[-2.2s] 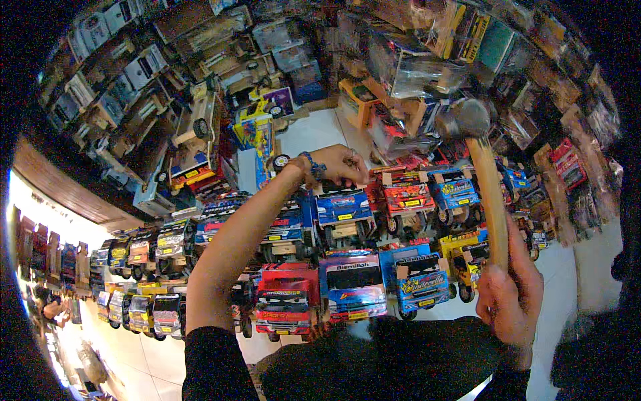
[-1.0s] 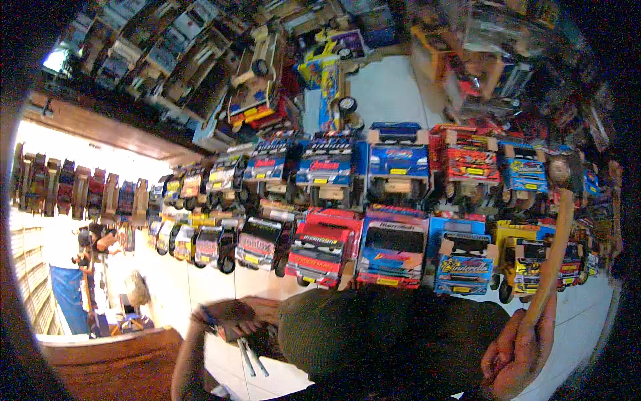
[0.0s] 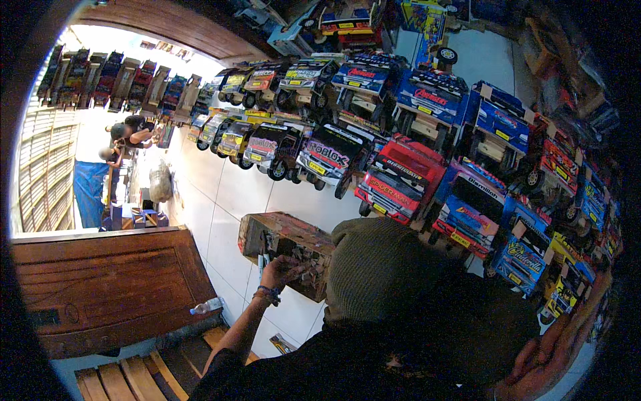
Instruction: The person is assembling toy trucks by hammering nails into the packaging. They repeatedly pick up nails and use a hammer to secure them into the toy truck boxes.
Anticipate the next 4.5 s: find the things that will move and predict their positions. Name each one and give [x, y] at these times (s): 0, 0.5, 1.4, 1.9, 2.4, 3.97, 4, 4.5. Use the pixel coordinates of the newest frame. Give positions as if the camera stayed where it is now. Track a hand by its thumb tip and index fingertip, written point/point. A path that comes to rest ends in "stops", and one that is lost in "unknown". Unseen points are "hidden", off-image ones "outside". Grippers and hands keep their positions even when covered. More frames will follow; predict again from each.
hammer with wooden handle: [595, 296] [594, 297] [536, 282] [479, 272] [479, 268] [477, 264] [481, 269] [482, 266]
left hand: [296, 270]/[295, 262] [293, 257]/[292, 252] [447, 190]/[449, 185] [458, 190]/[456, 186] [458, 187]/[456, 184] [456, 187]/[455, 184] [457, 187]/[455, 184] [458, 187]/[460, 183]
right hand: [582, 321]/[600, 276] [582, 322]/[598, 280] [486, 330]/[520, 300] [452, 311]/[482, 286] [455, 305]/[486, 279] [452, 312]/[480, 288] [452, 313]/[481, 289] [454, 302]/[484, 280]

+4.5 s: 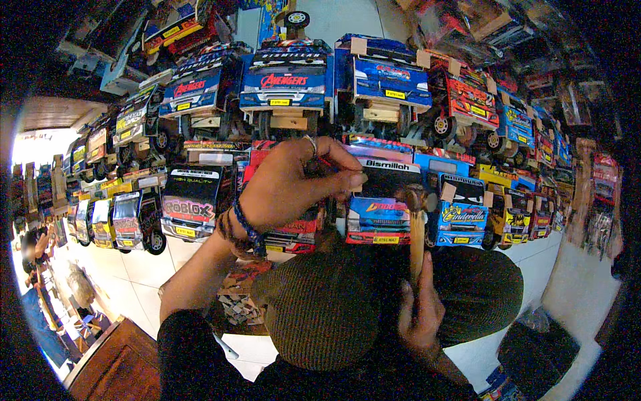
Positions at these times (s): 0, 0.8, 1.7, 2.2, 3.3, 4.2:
hammer with wooden handle: [418, 241] [409, 235] [417, 233] [593, 238] [559, 243] [547, 211]
left hand: [357, 180]/[357, 172] [358, 190]/[353, 178] [357, 186]/[356, 176] [339, 159]/[338, 143] [197, 297]/[194, 290] [123, 262]/[125, 250]
right hand: [405, 287]/[426, 256] [403, 295]/[417, 266] [404, 284]/[431, 251] [563, 283]/[575, 259] [555, 277]/[561, 229] [526, 275]/[538, 235]

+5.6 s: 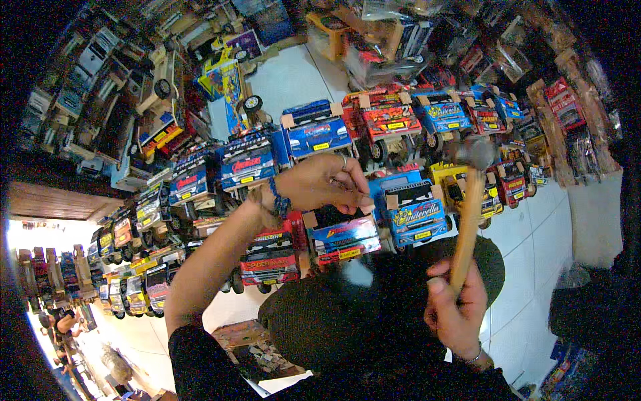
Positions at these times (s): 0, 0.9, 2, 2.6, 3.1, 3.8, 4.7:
hammer with wooden handle: [469, 216] [408, 262] [394, 262] [399, 252] [399, 253] [394, 251] [411, 261]
right hand: [428, 282]/[434, 271] [399, 302]/[403, 286] [400, 305]/[407, 274] [400, 296]/[412, 263] [399, 297]/[412, 263] [398, 298]/[408, 263] [406, 300]/[411, 268]

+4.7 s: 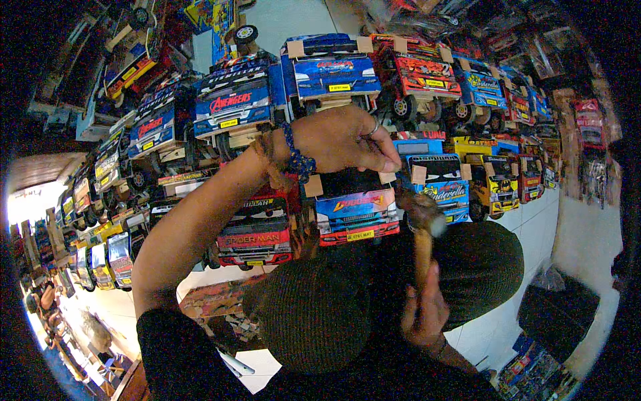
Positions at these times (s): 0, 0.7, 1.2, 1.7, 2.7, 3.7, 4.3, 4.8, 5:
hammer with wooden handle: [423, 246] [398, 225] [447, 233] [601, 222] hidden [550, 233] [550, 231] [543, 181] [530, 163]
small tan square tab: hidden hidden hidden hidden hidden hidden hidden [178, 280] [210, 149]
left hand: [393, 171]/[389, 166] [393, 170]/[390, 166] [390, 171]/[390, 165] [392, 150]/[398, 137] [256, 321]/[248, 318] [244, 340]/[242, 331] [230, 334]/[232, 343] [181, 279]/[176, 263] [210, 154]/[209, 138]
right hand: [410, 288]/[425, 256] [406, 288]/[421, 249] [418, 291]/[447, 258] [569, 266]/[577, 232] [551, 244]/[539, 201] [548, 253]/[527, 271] [545, 253]/[537, 241] [531, 248]/[534, 218] [521, 251]/[531, 195]

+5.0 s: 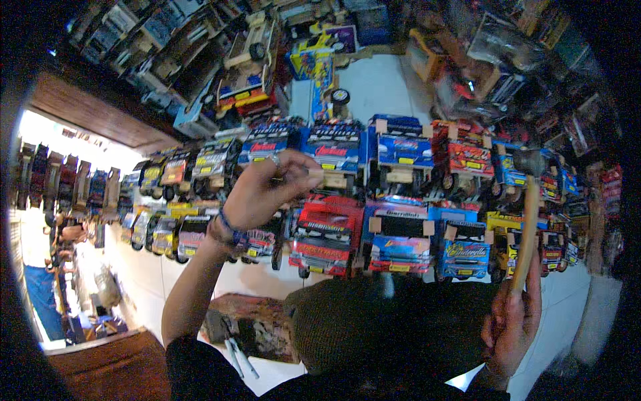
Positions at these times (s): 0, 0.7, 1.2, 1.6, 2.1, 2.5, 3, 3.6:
hammer with wooden handle: [529, 223] [461, 206] [378, 159] [346, 156] [344, 157] [347, 151] [358, 151] [546, 225]
small tan square tab: [319, 177] [313, 133] stops
left hand: [313, 181]/[313, 171] [313, 131]/[310, 131] [317, 133]/[316, 135] [319, 133]/[317, 135] [319, 133]/[317, 136] [320, 135]/[318, 136] [319, 133]/[317, 132] [246, 166]/[250, 165]
right hand: [514, 287]/[532, 252] [442, 269]/[468, 229] [390, 218]/[397, 174] [371, 206]/[366, 166] [369, 207]/[364, 165] [367, 207]/[363, 165] [377, 211]/[379, 169] [533, 251]/[553, 215]

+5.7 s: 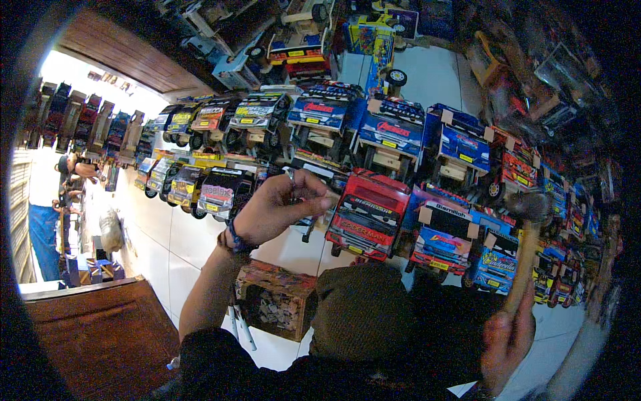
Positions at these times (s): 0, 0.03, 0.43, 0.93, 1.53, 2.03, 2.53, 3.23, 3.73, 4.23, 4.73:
hammer with wooden handle: [526, 256] [511, 261] [430, 254] [406, 254] [399, 250] [398, 253] [400, 249] [469, 259] [558, 238] [558, 243] [556, 245]
small tan square tab: [332, 200] [334, 199] [342, 199] [349, 205] stops
left hand: [320, 203]/[322, 193] [328, 202]/[330, 194] [339, 202]/[340, 196] [344, 203]/[346, 199] [347, 202]/[348, 198] [348, 205]/[345, 202] [350, 203]/[347, 196] [349, 202]/[346, 187] [209, 288]/[208, 290] [236, 284]/[235, 279] [217, 289]/[217, 287]
right hand: [506, 310]/[529, 274] [493, 312]/[516, 275] [422, 305]/[441, 266] [425, 314]/[423, 272] [420, 301]/[413, 264] [417, 299]/[417, 272] [426, 298]/[419, 273] [453, 307]/[470, 275] [552, 276]/[575, 239] [544, 282]/[565, 238] [543, 281]/[563, 241]

